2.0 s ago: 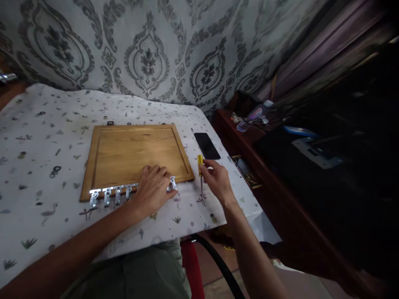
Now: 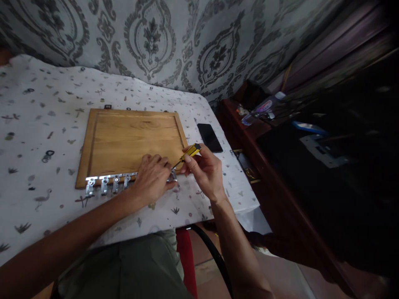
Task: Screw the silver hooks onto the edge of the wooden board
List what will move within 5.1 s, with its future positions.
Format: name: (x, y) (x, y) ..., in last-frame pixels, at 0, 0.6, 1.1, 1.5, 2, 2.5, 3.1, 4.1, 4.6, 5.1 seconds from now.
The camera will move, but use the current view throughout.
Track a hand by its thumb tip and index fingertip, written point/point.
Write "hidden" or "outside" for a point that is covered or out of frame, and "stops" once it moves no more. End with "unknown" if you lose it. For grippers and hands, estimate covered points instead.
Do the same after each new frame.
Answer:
yellow and black screwdriver: (188, 155) (188, 154) (188, 153) (189, 152) (187, 155) (203, 155) (196, 163) stops
left hand: (175, 181)/(170, 173) (175, 182)/(168, 173) (175, 182)/(168, 172) (175, 182)/(167, 173) (175, 182)/(168, 173) (174, 182)/(168, 173) (175, 181)/(167, 174) (181, 181)/(179, 161) unknown
right hand: (182, 155)/(183, 154) (182, 152)/(183, 150) (180, 154)/(185, 150) (183, 154)/(185, 147) (176, 155)/(188, 157) (197, 149)/(203, 156) (195, 164)/(194, 161) (85, 112)/(88, 106) unknown

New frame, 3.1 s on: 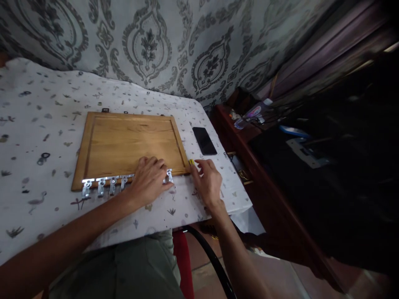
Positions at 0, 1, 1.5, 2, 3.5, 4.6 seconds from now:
small metal screw: hidden hidden hidden hidden (154, 136) (172, 170)
left hand: (171, 182)/(164, 175) (178, 182)/(176, 162) unknown
right hand: (191, 166)/(190, 163) (83, 114)/(86, 109) unknown

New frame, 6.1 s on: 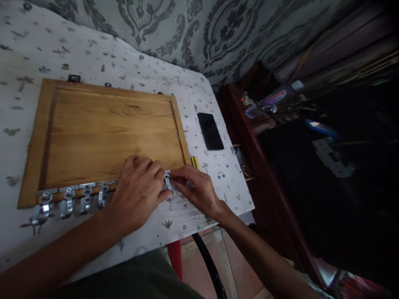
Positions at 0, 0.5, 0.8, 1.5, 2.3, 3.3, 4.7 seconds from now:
yellow and black screwdriver: (195, 164) (195, 164) (195, 164) (196, 173) (203, 167) (196, 167) (199, 173)
right hand: (172, 180)/(169, 179) (171, 177)/(166, 177) (172, 180)/(165, 179) (194, 178)/(199, 173) (190, 174)/(189, 168) (183, 172)/(185, 169) (191, 174)/(199, 169)

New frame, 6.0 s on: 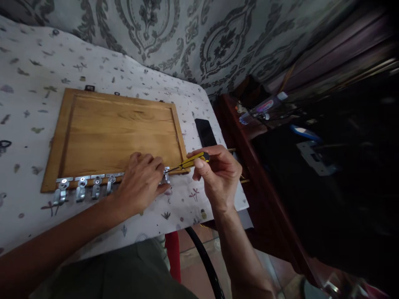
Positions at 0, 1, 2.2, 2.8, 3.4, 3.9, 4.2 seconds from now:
yellow and black screwdriver: (190, 162) (190, 165) (193, 160) (192, 159) (192, 180) (198, 162) (194, 162)
right hand: (192, 157)/(197, 158) (189, 164)/(189, 153) (193, 156)/(194, 154) (181, 153)/(199, 162) (195, 164)/(192, 170) (212, 164)/(208, 156) (206, 163)/(200, 157)

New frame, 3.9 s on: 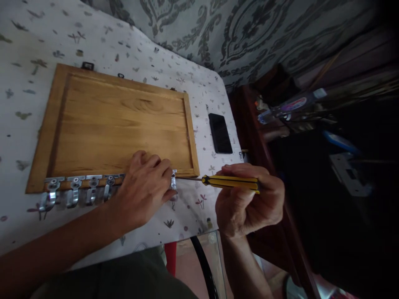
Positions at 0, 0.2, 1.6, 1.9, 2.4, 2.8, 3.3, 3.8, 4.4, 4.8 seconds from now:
yellow and black screwdriver: (221, 180) (215, 178) (211, 182) (206, 179) (205, 183) (202, 182) (200, 181) (202, 180) (204, 174) (219, 179)
right hand: (244, 187)/(236, 173) (234, 184)/(223, 172) (217, 163)/(191, 184) (247, 158)/(239, 150) (260, 160)/(245, 172) (253, 158)/(234, 167) (251, 151)/(232, 158) (250, 144)/(232, 144) (236, 133)/(222, 134) (248, 152)/(211, 158)

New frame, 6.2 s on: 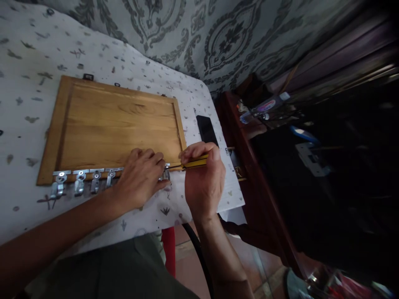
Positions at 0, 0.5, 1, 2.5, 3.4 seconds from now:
right hand: (215, 145)/(196, 162) (217, 134)/(196, 152) (249, 134)/(197, 160) (205, 158)/(200, 143) (185, 161)/(197, 153)

